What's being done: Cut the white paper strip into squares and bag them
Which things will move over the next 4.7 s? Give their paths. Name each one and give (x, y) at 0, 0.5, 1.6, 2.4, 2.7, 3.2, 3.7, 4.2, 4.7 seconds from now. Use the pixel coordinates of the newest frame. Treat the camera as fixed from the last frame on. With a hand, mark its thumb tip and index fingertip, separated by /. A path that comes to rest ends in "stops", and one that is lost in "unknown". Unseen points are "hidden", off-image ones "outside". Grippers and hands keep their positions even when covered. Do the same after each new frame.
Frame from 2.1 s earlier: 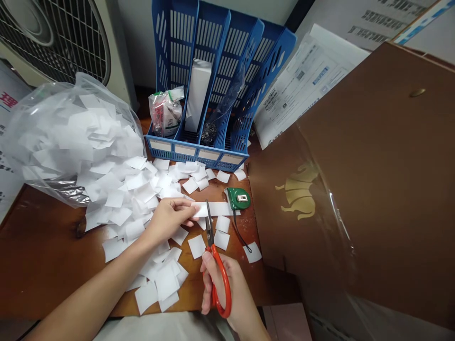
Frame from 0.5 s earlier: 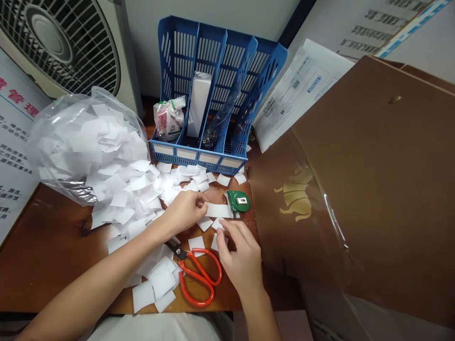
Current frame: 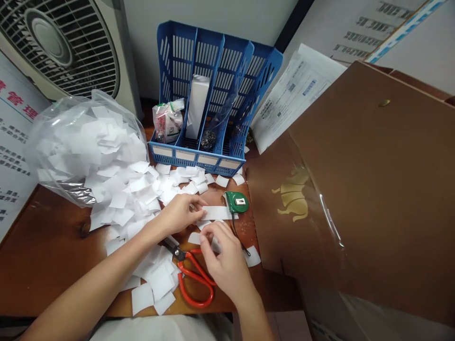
red-handled scissors: (186, 260) (186, 260) (186, 260) (186, 260) (186, 260) (193, 263) (244, 282) (239, 273) (233, 255)
white paper square: (196, 239) (209, 211) (210, 209) (208, 206) (210, 208) (210, 207) (210, 207) (210, 207) (212, 204)
left hand: (208, 212)/(208, 209) (208, 212)/(210, 210) (206, 209)/(210, 210) (209, 208)/(208, 210) (208, 206)/(208, 210) (208, 204)/(207, 209) (210, 205)/(208, 209) (210, 205)/(208, 209) (212, 202)/(209, 208)
right hand: (207, 234)/(204, 239) (215, 211)/(219, 206) (207, 209)/(207, 204) (211, 204)/(206, 204) (210, 253)/(204, 250) (213, 286)/(201, 267) (226, 284)/(231, 290) (231, 284)/(224, 292) (230, 249)/(223, 275)

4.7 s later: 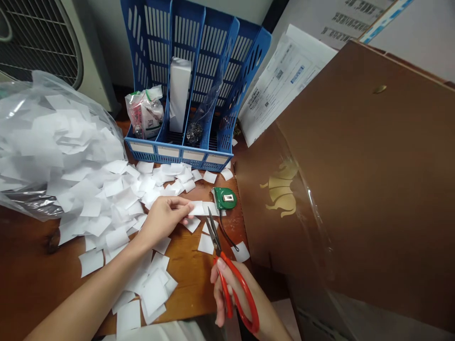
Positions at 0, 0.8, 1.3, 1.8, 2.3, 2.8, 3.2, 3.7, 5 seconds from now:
red-handled scissors: (220, 260) (218, 289) (189, 271) stops
white paper strip: (205, 208) (204, 208) (207, 210) (222, 205) (226, 204) (205, 208) (191, 209) stops
white paper square: (197, 207) (197, 208) (196, 203) (174, 206) hidden hidden hidden hidden hidden
white paper square: (205, 244) (205, 244) (205, 244) (203, 233) (246, 177) (201, 201) (190, 209) stops
left hand: (197, 204)/(195, 209) (197, 205)/(196, 208) (195, 200)/(187, 215) (172, 201)/(176, 193) (223, 219)/(222, 198) (197, 204)/(198, 206) (189, 208)/(194, 207) (191, 208)/(194, 209) (189, 207)/(190, 211)
right hand: (217, 255)/(211, 280) (218, 312)/(221, 304) (211, 243)/(210, 238) (210, 234)/(205, 239) (243, 185)/(251, 184) (206, 197)/(203, 199) (194, 207)/(198, 205) (189, 210)/(196, 207) (197, 209)/(194, 207)

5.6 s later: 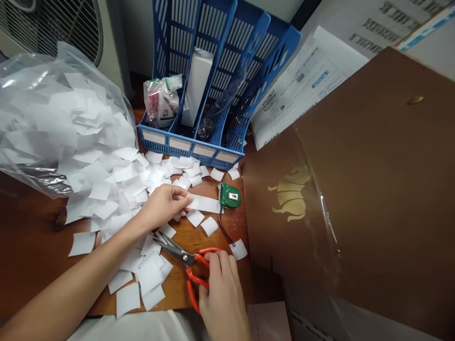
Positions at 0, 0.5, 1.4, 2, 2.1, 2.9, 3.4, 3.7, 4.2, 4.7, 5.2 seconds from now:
red-handled scissors: (193, 262) (226, 270) (211, 242) (210, 240) (210, 240) (208, 242) (206, 243) (201, 260) (185, 259) stops
white paper strip: (204, 204) (204, 202) (205, 197) (204, 196) (204, 196) (205, 197) (220, 200) (220, 200) (233, 205) (191, 205) (162, 199)
white paper square: (193, 202) (195, 201) (197, 201) (197, 200) (197, 201) (197, 201) (197, 201) (189, 186) hidden hidden hidden
left hand: (194, 199)/(193, 203) (194, 198)/(194, 203) (196, 197)/(196, 202) (196, 197)/(196, 201) (196, 197)/(196, 202) (196, 198)/(196, 202) (196, 198)/(195, 202) (192, 182)/(187, 189) (206, 193)/(207, 189) (197, 200)/(198, 200) (164, 198)/(160, 189)
right hand: (210, 280)/(200, 261) (216, 275)/(207, 290) (205, 221)/(202, 227) (200, 242)/(197, 241) (199, 241)/(196, 241) (200, 230)/(194, 257) (193, 235)/(189, 256) (190, 263)/(198, 278) (222, 213)/(228, 224) (196, 212)/(193, 207) (192, 213)/(189, 207)

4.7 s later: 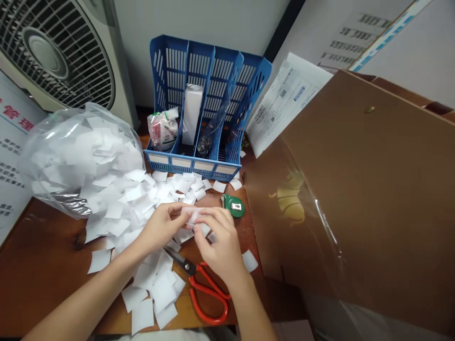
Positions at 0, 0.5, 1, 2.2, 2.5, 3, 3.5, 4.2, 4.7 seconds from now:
white paper strip: (192, 216) (168, 213) (158, 218) (185, 222) (187, 225) (185, 228) (188, 232) (186, 236) (186, 238)
left hand: (200, 212)/(202, 212) (170, 212)/(167, 205) (173, 215)/(166, 219) (187, 222)/(192, 219) (188, 225)/(196, 224) (190, 228)/(194, 229) (187, 226)/(190, 227) (186, 234)/(186, 234) (186, 239)/(189, 237)
right hand: (200, 224)/(197, 220) (197, 225)/(194, 219) (207, 226)/(205, 227) (192, 223)/(193, 222) (191, 229)/(198, 227) (185, 229)/(194, 225) (192, 230)/(193, 230) (187, 236)/(190, 233) (186, 240)/(189, 237)

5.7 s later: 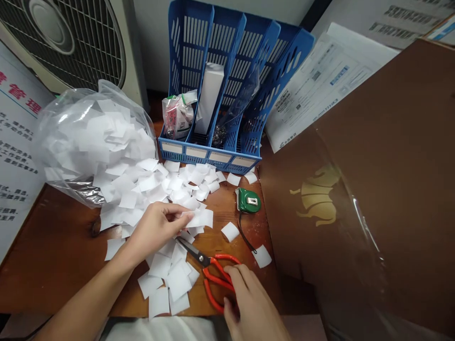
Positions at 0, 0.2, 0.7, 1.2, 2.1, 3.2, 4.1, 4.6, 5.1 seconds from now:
red-handled scissors: (209, 265) (210, 265) (231, 278) (226, 278) (217, 268) stops
white paper strip: (198, 219) (197, 212) (190, 207) (195, 209) (205, 223) (204, 222) (204, 222) (204, 221) (209, 217)
left hand: (196, 215)/(195, 219) (194, 209)/(192, 216) (189, 205)/(188, 211) (191, 207)/(189, 215) (202, 221)/(200, 225) stops
right hand: (236, 294)/(221, 272) (236, 295)/(219, 264) (222, 286)/(226, 281) (212, 316)/(215, 289) (201, 295)/(204, 273) (204, 269)/(202, 281) (210, 277)/(201, 283) (208, 274)/(202, 286) (200, 269)/(206, 290)

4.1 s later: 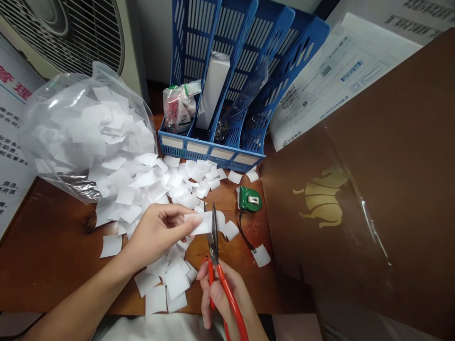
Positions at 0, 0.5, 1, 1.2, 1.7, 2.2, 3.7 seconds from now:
white paper strip: (206, 223) (206, 221) (211, 216) (211, 216) (211, 216) (200, 210) (206, 217)
white paper square: (230, 230) (230, 230) (230, 230) (230, 230) (230, 230) (218, 203) (204, 216)
left hand: (203, 219)/(200, 223) (202, 217)/(201, 222) (202, 217)/(199, 222) (193, 208)/(190, 215) (189, 209)/(175, 223) (190, 212)/(176, 231) (201, 213)/(196, 206)
right hand: (210, 278)/(200, 283) (207, 275)/(200, 285) (199, 269)/(204, 289) (205, 277)/(215, 291) (227, 234)/(221, 233) (224, 203)/(221, 205) (201, 212)/(201, 200)

